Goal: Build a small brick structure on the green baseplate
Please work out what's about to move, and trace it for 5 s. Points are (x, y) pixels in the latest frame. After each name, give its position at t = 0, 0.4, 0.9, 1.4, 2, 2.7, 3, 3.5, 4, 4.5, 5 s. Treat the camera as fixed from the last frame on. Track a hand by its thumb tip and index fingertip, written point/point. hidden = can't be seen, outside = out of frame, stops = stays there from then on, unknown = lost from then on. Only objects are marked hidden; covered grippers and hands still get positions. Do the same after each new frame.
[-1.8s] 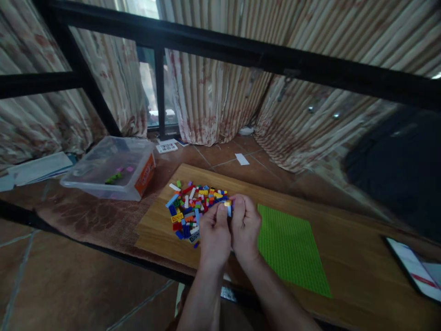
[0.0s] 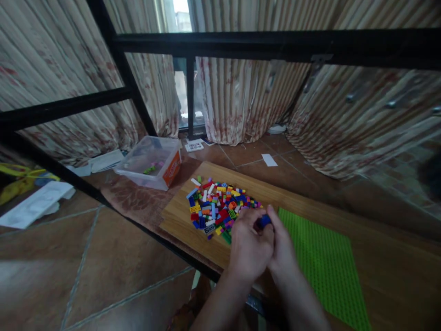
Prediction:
blue rectangular brick: (263, 222) hidden hidden hidden hidden hidden hidden (223, 200) hidden hidden hidden
left hand: (268, 225)/(273, 213) (234, 207)/(236, 196) (234, 207)/(240, 199) (226, 205)/(232, 199) (223, 206)/(231, 199) (225, 205)/(233, 199) (225, 206)/(233, 199) (207, 190)/(212, 191) (218, 196)/(221, 199) (215, 201)/(214, 194) (182, 195)/(184, 189)
right hand: (268, 207)/(256, 212) (217, 186)/(222, 192) (207, 192)/(209, 190) (203, 190)/(198, 190) (195, 213)/(188, 201) (202, 199)/(195, 196) (199, 202)/(195, 198) (216, 204)/(206, 185) (219, 211)/(212, 199) (251, 183)/(244, 183) (202, 193)/(198, 192)

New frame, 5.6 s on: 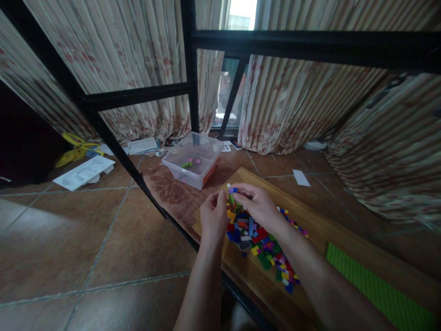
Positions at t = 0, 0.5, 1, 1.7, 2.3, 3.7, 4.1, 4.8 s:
blue rectangular brick: hidden hidden (311, 214) (320, 235) (314, 249) (317, 264) (336, 258) (314, 245)
dark green brick: hidden hidden (326, 230) hidden hidden hidden (345, 268) hidden
small yellow brick: hidden hidden hidden hidden hidden hidden (304, 239) (337, 255)
left hand: (226, 192)/(230, 195) (249, 196)/(254, 206) (254, 204)/(254, 210) (258, 211)/(256, 204) (278, 221)/(277, 218) (290, 230)/(288, 229) (310, 238)/(307, 246) (293, 229)/(288, 231)
right hand: (231, 194)/(226, 190) (251, 207)/(244, 197) (313, 216)/(306, 211) (307, 234)/(298, 229) (301, 241)/(293, 233) (303, 258)/(296, 250) (316, 247)/(307, 239) (299, 228)/(292, 238)

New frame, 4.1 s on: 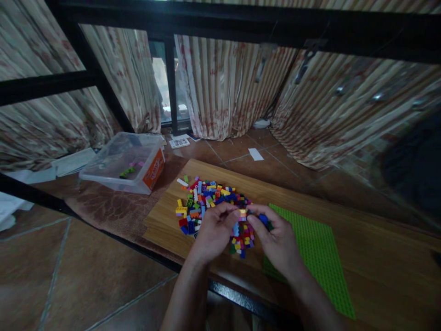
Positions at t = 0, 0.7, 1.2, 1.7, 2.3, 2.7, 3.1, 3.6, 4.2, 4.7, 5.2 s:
blue rectangular brick: (263, 220) (251, 214) (243, 211) (248, 211) (259, 215) (259, 216) (256, 214) (252, 211) (247, 207) (250, 218) hidden
small yellow brick: (243, 212) (265, 217) stops
small lime green brick: hidden hidden hidden hidden hidden hidden (239, 203) (229, 205) hidden hidden hidden
left hand: (242, 211)/(243, 218) (231, 207)/(230, 210) (223, 210)/(224, 204) (218, 206)/(217, 200) (210, 204)/(211, 197) (225, 207)/(226, 202) (244, 214)/(242, 206) (233, 215)/(230, 210) (214, 207)/(214, 199) (219, 205)/(220, 202) (237, 207)/(236, 209)
right hand: (248, 216)/(245, 211) (232, 206)/(233, 215) (232, 205)/(229, 203) (234, 205)/(231, 207) (249, 214)/(244, 205) (247, 214)/(246, 212) (243, 207)/(240, 209) (232, 205)/(230, 209) (236, 200)/(232, 199) (237, 217)/(236, 214) (238, 205)/(235, 211)

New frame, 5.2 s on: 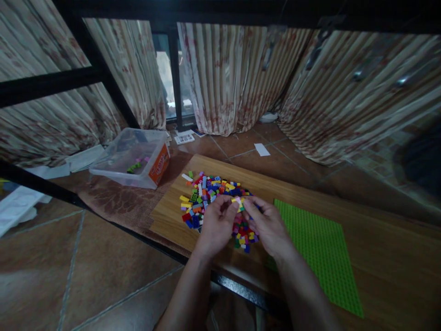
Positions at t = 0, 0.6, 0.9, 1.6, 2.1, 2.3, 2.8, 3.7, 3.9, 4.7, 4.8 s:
blue rectangular brick: hidden hidden hidden (253, 211) (255, 210) (256, 210) (250, 206) (253, 206) (254, 205) (290, 225) (293, 231)
dark green brick: hidden hidden hidden hidden hidden hidden hidden (259, 213) (262, 214) (330, 235) (323, 237)
left hand: (241, 203)/(240, 204) (233, 206)/(234, 206) (234, 205)/(235, 205) (240, 208)/(239, 207) (243, 211)/(242, 215) (243, 211)/(244, 214) (223, 203)/(225, 205) (233, 202)/(234, 197) (252, 212)/(253, 203) (291, 230)/(293, 223) (294, 234)/(294, 229)
right hand: (242, 200)/(239, 206) (238, 202)/(240, 211) (241, 200)/(240, 208) (239, 202)/(236, 199) (241, 204)/(239, 205) (242, 203)/(239, 205) (236, 201)/(236, 202) (265, 192)/(247, 195) (268, 196)/(252, 196) (323, 232)/(313, 225) (318, 234)/(308, 228)

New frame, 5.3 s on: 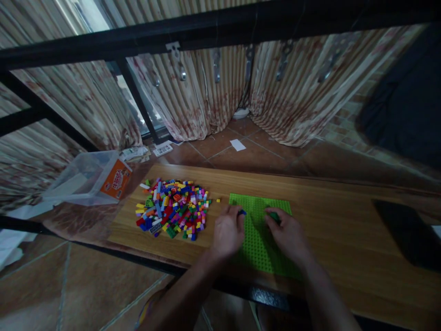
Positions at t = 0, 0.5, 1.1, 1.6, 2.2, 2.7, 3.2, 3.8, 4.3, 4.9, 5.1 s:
blue rectangular brick: (242, 213) (242, 211) (241, 209) (247, 208) stops
dark green brick: (274, 216) (268, 212) (269, 208) (261, 210) hidden hidden hidden hidden hidden (262, 210) (269, 210)
left hand: (240, 215)/(242, 209) (218, 205)/(220, 205) (237, 213)/(244, 205) (239, 212)/(244, 197) (234, 215)/(239, 199) (235, 218)/(239, 198) (235, 218)/(240, 200) (236, 219)/(241, 203) (239, 219)/(245, 209) stops
right hand: (267, 215)/(263, 212) (260, 210)/(257, 206) (265, 210)/(265, 207) (265, 213)/(264, 205) (249, 207)/(247, 205) (251, 206)/(248, 206) (249, 209)/(246, 206) (248, 209)/(246, 207) (249, 208)/(247, 206) (250, 211)/(251, 199) (257, 212)/(261, 203)

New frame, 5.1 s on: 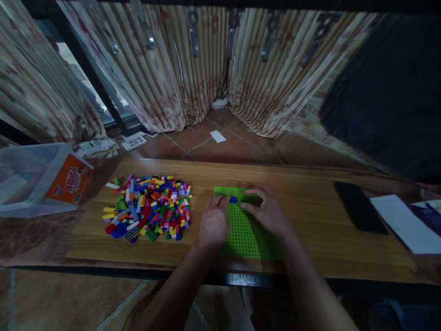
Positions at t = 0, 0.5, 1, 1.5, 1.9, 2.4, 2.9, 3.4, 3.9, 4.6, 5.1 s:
dark green brick: (252, 200) (254, 199) (244, 201) (243, 202) (243, 200) (246, 198) (249, 187) hidden hidden (213, 209) (255, 201)
small orange brick: hidden hidden hidden hidden hidden hidden (184, 192) (213, 197) (198, 196) (197, 200) (241, 197)
left hand: (222, 212)/(229, 198) (224, 210)/(228, 198) (236, 218)/(238, 202) (239, 219)/(238, 203) (165, 195)/(167, 187) (150, 199)/(157, 191) (182, 194)/(181, 184) (216, 200)/(215, 194) (198, 197)/(197, 190) (196, 198)/(196, 193) (218, 208)/(224, 195)
right hand: (242, 203)/(244, 193) (246, 198)/(242, 197) (244, 202)/(242, 199) (244, 203)/(243, 201) (244, 202)/(244, 199) (245, 200)/(245, 197) (251, 188)/(246, 183) (213, 200)/(215, 204) (208, 202)/(208, 203) (198, 205)/(195, 198) (242, 199)/(240, 197)

